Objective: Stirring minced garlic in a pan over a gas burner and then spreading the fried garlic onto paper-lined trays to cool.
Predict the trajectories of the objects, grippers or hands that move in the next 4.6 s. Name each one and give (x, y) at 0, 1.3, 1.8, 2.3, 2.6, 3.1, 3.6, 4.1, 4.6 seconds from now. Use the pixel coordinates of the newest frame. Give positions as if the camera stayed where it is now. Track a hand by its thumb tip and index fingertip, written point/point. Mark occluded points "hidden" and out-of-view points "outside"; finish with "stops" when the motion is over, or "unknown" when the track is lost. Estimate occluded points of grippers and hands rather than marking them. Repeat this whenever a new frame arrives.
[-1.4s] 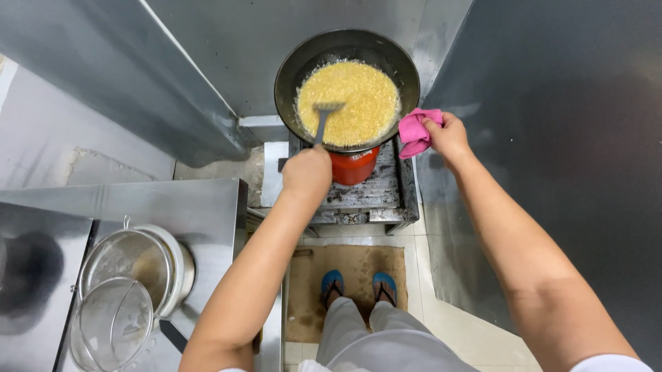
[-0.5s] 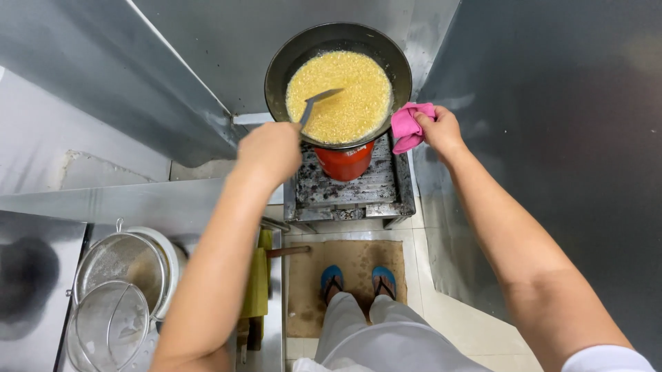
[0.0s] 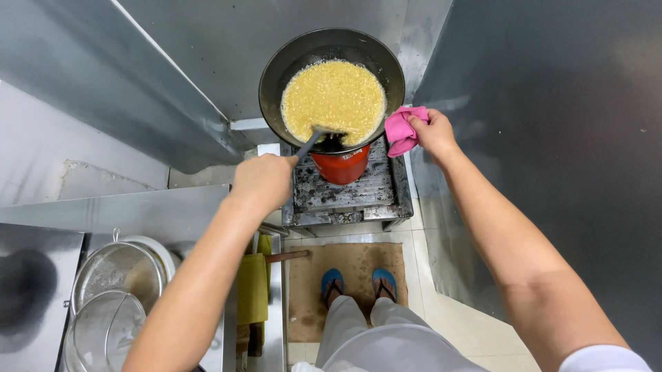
gray slotted spatula: (313, 139) (345, 120) (294, 152) (330, 117) (333, 99) (290, 113) (291, 139) (312, 121) (331, 96)
left hand: (283, 178)/(289, 173) (316, 155)/(323, 146) (262, 177)/(268, 171) (303, 164)/(314, 149) (306, 142)/(316, 126) (266, 152)/(273, 151) (251, 176)/(259, 178) (281, 166)/(293, 152) (318, 142)/(324, 126)

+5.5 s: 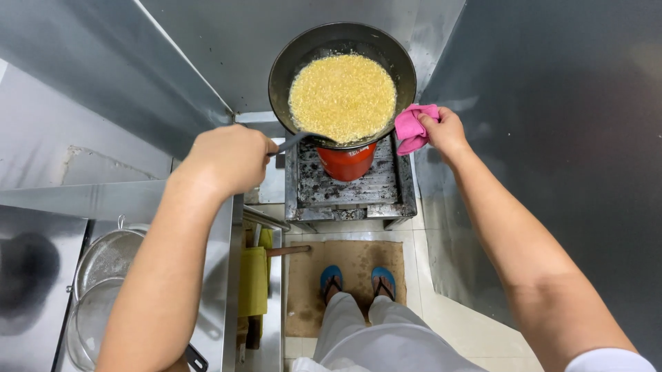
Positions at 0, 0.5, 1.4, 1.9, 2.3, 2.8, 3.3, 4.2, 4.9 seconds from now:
gray slotted spatula: (298, 137) (333, 129) (341, 128) (348, 119) (345, 126) (343, 113) (333, 108) (325, 109) (348, 125)
left hand: (263, 164)/(265, 159) (310, 171)/(319, 162) (331, 168)/(331, 173) (335, 163)/(334, 162) (335, 171)/(333, 173) (333, 159)/(332, 156) (323, 155)/(323, 146) (321, 156)/(319, 149) (345, 169)/(341, 169)

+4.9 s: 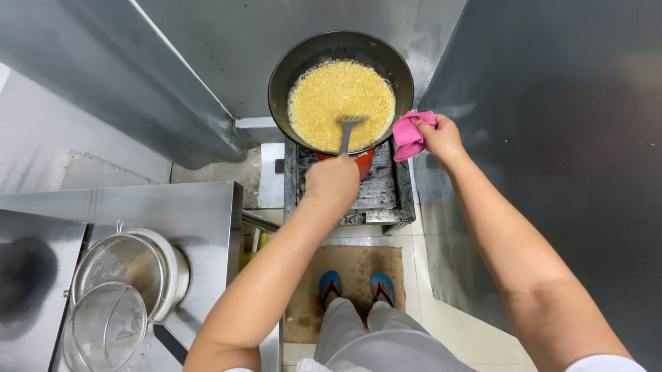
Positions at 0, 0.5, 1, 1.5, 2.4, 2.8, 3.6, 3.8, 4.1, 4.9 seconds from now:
gray slotted spatula: (348, 129) (347, 115) (332, 108) (294, 136) (309, 145) (323, 139) (324, 126) (351, 123) (336, 136) (323, 124)
left hand: (344, 172)/(341, 173) (336, 164)/(335, 157) (319, 146)/(324, 140) (253, 160)/(254, 168) (263, 167)/(266, 168) (305, 175)/(305, 179) (316, 168)/(315, 170) (339, 165)/(337, 164) (330, 183)/(328, 183) (318, 169)/(316, 171)

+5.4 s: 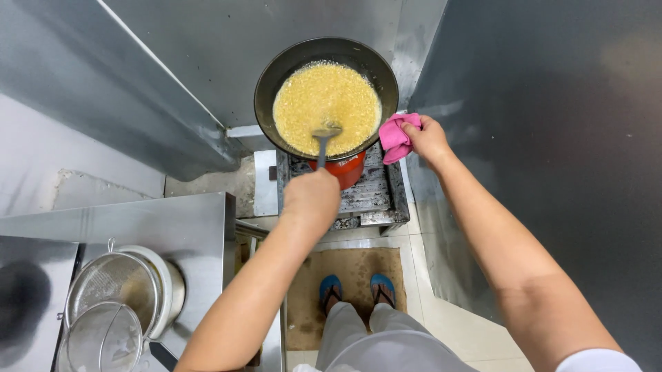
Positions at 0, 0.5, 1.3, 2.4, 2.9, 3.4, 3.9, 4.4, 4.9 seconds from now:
gray slotted spatula: (324, 143) (337, 136) (307, 145) (330, 134) (293, 158) (313, 138) (321, 144) (338, 138) (335, 125)
left hand: (321, 191)/(319, 191) (332, 182)/(330, 177) (277, 184)/(285, 180) (302, 181)/(312, 171) (254, 182)/(263, 178) (297, 184)/(302, 175) (315, 188)/(315, 186) (326, 184)/(326, 180) (321, 172)/(324, 172)

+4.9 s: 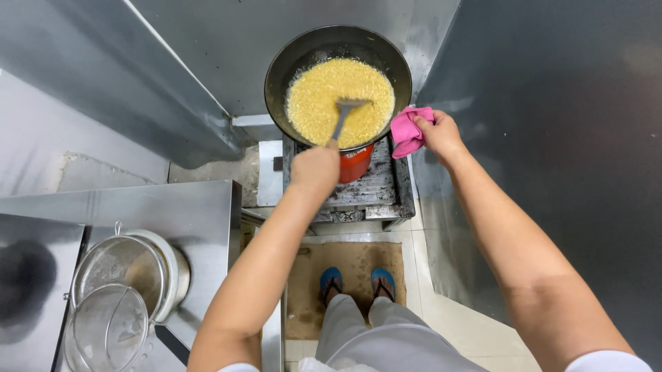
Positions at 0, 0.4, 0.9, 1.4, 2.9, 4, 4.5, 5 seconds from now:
gray slotted spatula: (343, 114) (347, 117) (328, 108) (323, 118) (284, 131) (343, 130) (293, 75) (333, 65)
left hand: (328, 161)/(330, 161) (334, 163)/(335, 158) (321, 156)/(319, 154) (324, 166)/(320, 166) (235, 144)/(237, 139) (310, 158)/(317, 149) (278, 110)/(280, 103) (314, 98)/(317, 93)

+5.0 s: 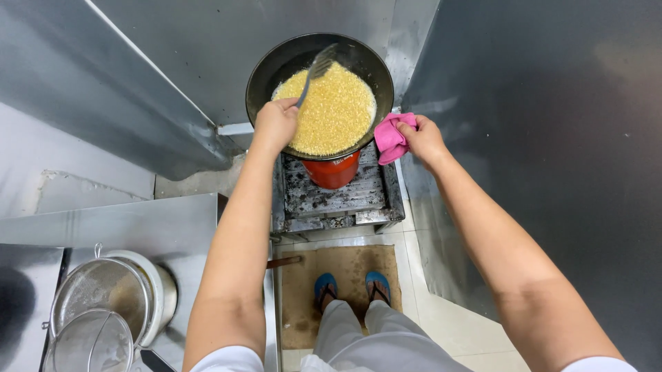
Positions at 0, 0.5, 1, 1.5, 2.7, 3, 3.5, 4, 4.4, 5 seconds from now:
gray slotted spatula: (312, 74) (331, 121) (295, 154) (319, 135) (325, 142) (312, 129) (303, 138) (306, 145) (301, 141) (327, 137)
pink cloth: (392, 136) (392, 136) (394, 136) (399, 134) (456, 271) (462, 285) (459, 331) (458, 349) (453, 349) (448, 351)
left hand: (295, 108)/(299, 102) (291, 151)/(300, 143) (257, 185)/(269, 186) (304, 175)/(305, 173) (319, 193)/(320, 191) (301, 181)/(306, 171) (294, 187)/(303, 190) (300, 190)/(305, 195) (291, 189)/(301, 192) (310, 182)/(316, 178)
right hand: (397, 121)/(400, 123) (398, 121)/(400, 123) (399, 121)/(402, 123) (410, 119)/(412, 120) (464, 258)/(462, 263) (470, 272)/(466, 276) (470, 320)/(467, 325) (468, 339)/(468, 345) (464, 338)/(464, 344) (457, 341)/(457, 347)

